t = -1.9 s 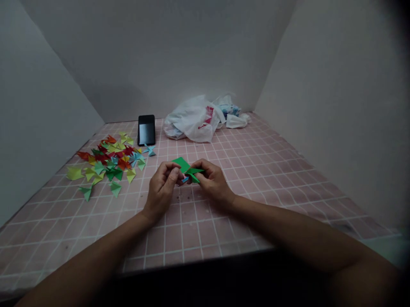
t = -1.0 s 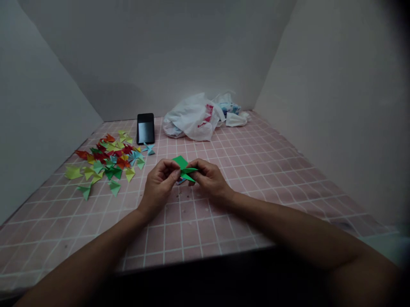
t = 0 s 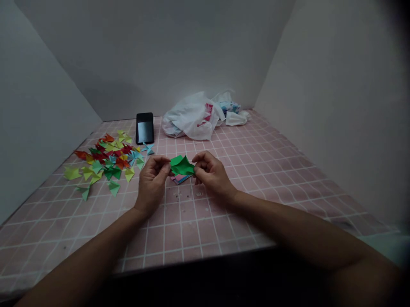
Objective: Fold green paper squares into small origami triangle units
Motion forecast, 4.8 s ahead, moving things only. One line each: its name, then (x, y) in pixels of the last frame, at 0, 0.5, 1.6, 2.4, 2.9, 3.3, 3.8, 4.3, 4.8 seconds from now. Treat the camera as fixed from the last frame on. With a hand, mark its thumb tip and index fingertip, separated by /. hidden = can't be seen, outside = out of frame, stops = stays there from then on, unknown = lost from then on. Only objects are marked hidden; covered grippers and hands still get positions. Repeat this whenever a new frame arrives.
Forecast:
folded green origami paper: (183, 167) (182, 175) (182, 176) (183, 175) (184, 172) (185, 174) (185, 169) (186, 168) (186, 172)
left hand: (173, 164)/(169, 163) (181, 173)/(181, 172) (183, 172)/(182, 174) (183, 174)/(182, 176) (181, 170)/(179, 170) (180, 172)/(177, 169) (187, 177)/(183, 164) (187, 175)/(182, 165) (184, 173)/(178, 173)
right hand: (193, 169)/(193, 162) (188, 176)/(187, 167) (185, 179)/(187, 172) (188, 177)/(188, 169) (192, 173)/(191, 165) (191, 173)/(189, 170) (189, 170)/(190, 167) (188, 168)/(191, 166) (186, 168)/(187, 173)

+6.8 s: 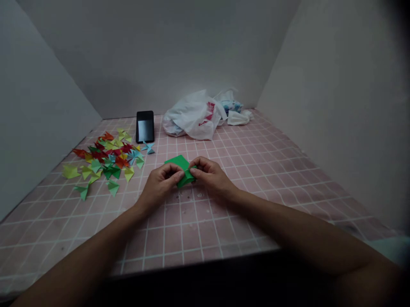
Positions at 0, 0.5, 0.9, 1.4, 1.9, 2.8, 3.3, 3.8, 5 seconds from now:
right hand: (188, 171)/(191, 170) (191, 169)/(192, 159) (190, 171)/(191, 160) (186, 176)/(187, 168) (187, 173)/(188, 173) (186, 174)/(190, 173) (186, 176)/(191, 177) (189, 173)/(189, 175) (187, 170)/(191, 172)

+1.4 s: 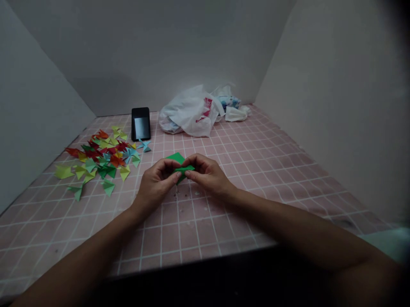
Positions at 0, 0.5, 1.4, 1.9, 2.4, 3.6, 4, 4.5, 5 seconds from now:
right hand: (183, 174)/(184, 166) (184, 172)/(185, 171) stops

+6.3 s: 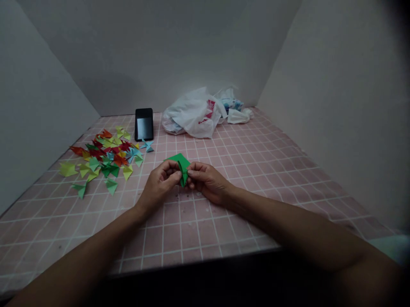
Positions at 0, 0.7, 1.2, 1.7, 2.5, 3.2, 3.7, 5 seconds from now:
left hand: (185, 173)/(183, 170) (177, 178)/(183, 168) (177, 176)/(182, 172) (177, 177)/(184, 174) (181, 179)/(186, 179) (186, 168)/(182, 171) (188, 171)/(181, 176) (187, 174)/(177, 174)
right hand: (185, 173)/(190, 175) (183, 179)/(180, 175) (183, 181)/(180, 176) (186, 181)/(180, 176) (191, 179)/(187, 179) (193, 175)/(190, 182) (193, 175)/(189, 175) (186, 171)/(190, 169)

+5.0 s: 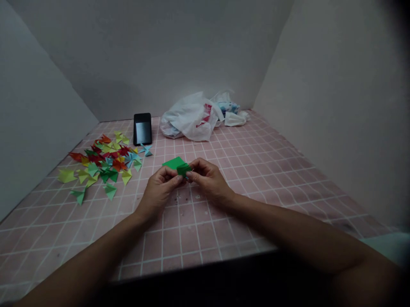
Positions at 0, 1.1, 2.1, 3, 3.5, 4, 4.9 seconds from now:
folded green origami paper: (183, 171) (186, 180) (186, 178) (182, 177) (182, 176) (181, 175) (181, 172)
left hand: (185, 177)/(176, 178) (190, 180)/(185, 185) (187, 178)/(179, 185) (182, 173)/(178, 182) (183, 175)/(180, 181) (181, 174)/(177, 179) (183, 175)/(177, 175)
right hand: (184, 174)/(189, 172) (184, 173)/(191, 179) (185, 171)/(192, 180) (182, 174)/(189, 182) (182, 179)/(188, 184) (184, 173)/(189, 177) (185, 176)/(187, 168)

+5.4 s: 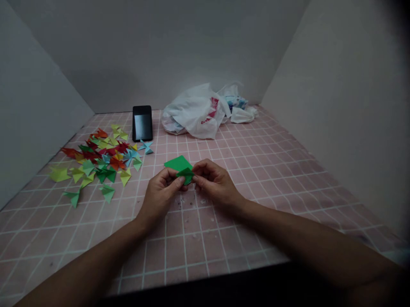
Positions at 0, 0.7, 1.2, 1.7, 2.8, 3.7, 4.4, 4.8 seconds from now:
left hand: (187, 179)/(181, 179) (189, 179)/(180, 173) (188, 179)/(181, 174) (187, 178)/(183, 175) (191, 181)/(186, 177) (189, 178)/(185, 180) (187, 178)/(186, 186) (186, 174)/(185, 179)
right hand: (191, 179)/(193, 173) (191, 180)/(191, 172) (191, 180)/(191, 172) (190, 183)/(188, 177) (189, 180)/(191, 178) (187, 182)/(193, 181) (191, 178)/(197, 180) (192, 173)/(197, 176)

